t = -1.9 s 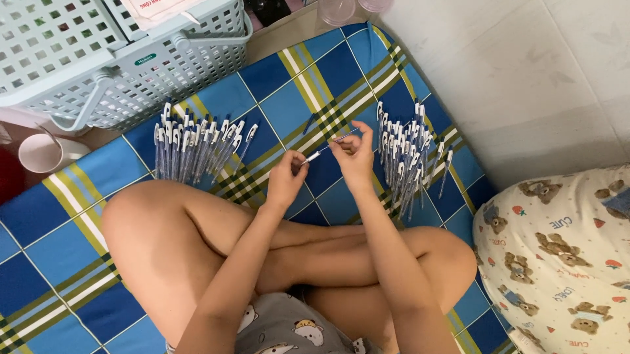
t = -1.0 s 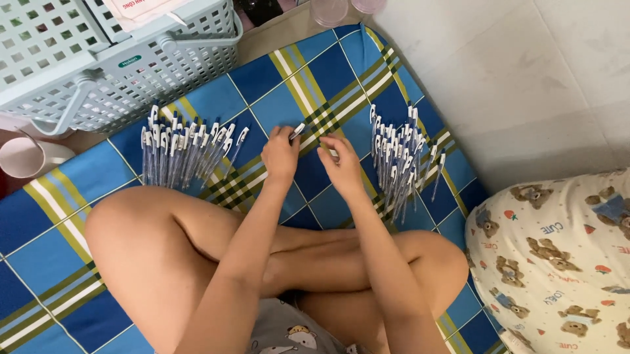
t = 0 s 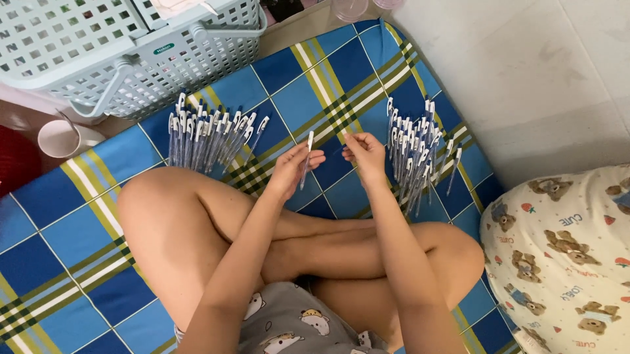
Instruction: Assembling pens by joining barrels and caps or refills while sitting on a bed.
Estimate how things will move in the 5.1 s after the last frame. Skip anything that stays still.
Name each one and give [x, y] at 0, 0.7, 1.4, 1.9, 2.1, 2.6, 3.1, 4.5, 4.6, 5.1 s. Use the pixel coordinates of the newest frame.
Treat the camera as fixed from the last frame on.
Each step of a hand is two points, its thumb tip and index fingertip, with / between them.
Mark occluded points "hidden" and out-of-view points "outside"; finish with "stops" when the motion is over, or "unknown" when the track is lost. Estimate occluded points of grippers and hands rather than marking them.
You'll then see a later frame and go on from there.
clear pen with white clip: [307, 157] [314, 159] [313, 162] [319, 164] [290, 138] [243, 129] hidden hidden hidden hidden
blue pen refill: [349, 147] [349, 141] [333, 153] hidden hidden hidden hidden hidden hidden hidden
clear pen with white clip: hidden hidden hidden hidden hidden hidden [410, 148] [325, 179] stops
left hand: [308, 148]/[313, 139] [324, 163]/[320, 149] [321, 166]/[322, 154] [322, 169]/[326, 157] [293, 145]/[295, 135] [253, 133]/[253, 125] [216, 130]/[209, 123] [328, 177]/[325, 176] [328, 177]/[327, 175] [325, 171]/[318, 149]
right hand: [346, 134]/[349, 137] [349, 132]/[354, 131] [337, 144]/[338, 144] [330, 145]/[338, 167] [358, 139]/[360, 144] [397, 147]/[405, 151] [399, 147]/[409, 150] [328, 147]/[326, 151] [331, 144]/[327, 148] [341, 142]/[347, 143]

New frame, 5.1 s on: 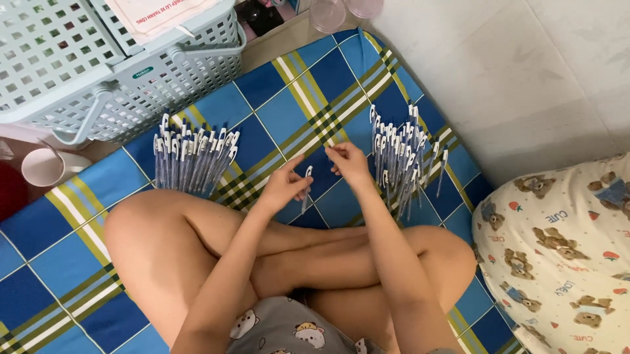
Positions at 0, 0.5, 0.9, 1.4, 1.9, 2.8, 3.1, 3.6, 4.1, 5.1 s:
clear pen with white clip: [306, 188] [302, 187] [292, 157] [292, 158] [291, 152] stops
blue pen refill: [330, 152] [309, 137] stops
clear pen with white clip: hidden hidden [380, 154] [362, 154] [307, 179] [312, 200] [314, 183] [317, 180] [309, 180] [295, 161]
blue pen refill: hidden hidden hidden hidden hidden [349, 143] [338, 152] hidden hidden hidden
clear pen with white clip: hidden hidden hidden hidden hidden hidden hidden hidden [398, 155] [317, 178]
left hand: [312, 179]/[304, 158] [305, 179]/[301, 157] [292, 156]/[282, 138] [299, 163]/[297, 152] [311, 170]/[308, 165] [318, 189]/[319, 175] [318, 172]/[312, 156] [318, 166]/[309, 154] [311, 166]/[303, 156] [318, 184]/[315, 178]
right hand: [327, 150]/[333, 150] [328, 153]/[332, 150] [376, 153]/[383, 150] [359, 155]/[365, 147] [306, 181]/[309, 173] [353, 131]/[351, 134] [335, 150]/[340, 148] [383, 175]/[390, 170] [387, 166]/[392, 163] [319, 151]/[326, 156]

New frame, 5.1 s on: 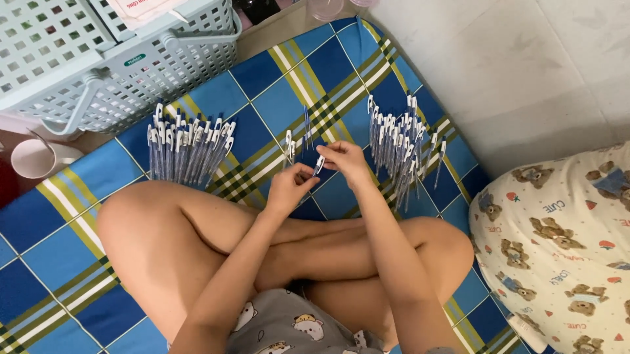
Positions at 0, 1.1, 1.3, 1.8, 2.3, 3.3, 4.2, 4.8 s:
clear pen with white clip: [316, 173] [321, 176] [322, 177] [299, 160] [299, 149] stops
clear pen with white clip: hidden hidden [383, 146] [363, 149] [305, 170] [314, 192] [319, 180] [314, 150]
left hand: [316, 179]/[313, 173] [321, 171]/[314, 152] [321, 172]/[313, 154] [301, 156]/[291, 139] [305, 168]/[305, 165] [319, 191]/[318, 182] [323, 174]/[318, 155] [313, 161]/[303, 140]
right hand: [317, 146]/[324, 150] [363, 147]/[371, 143] [375, 152]/[384, 147] [360, 154]/[368, 142] [303, 169]/[307, 156] [326, 138]/[326, 143] [384, 146]/[390, 147] [383, 147]/[385, 153]

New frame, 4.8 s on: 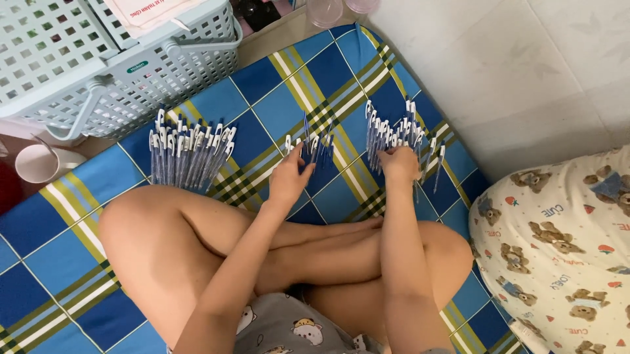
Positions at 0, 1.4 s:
clear pen with white clip: [389, 152] [306, 182]
left hand: [313, 165]/[302, 145] [311, 182]/[311, 181]
right hand: [382, 152]/[384, 157] [315, 159]/[314, 163]

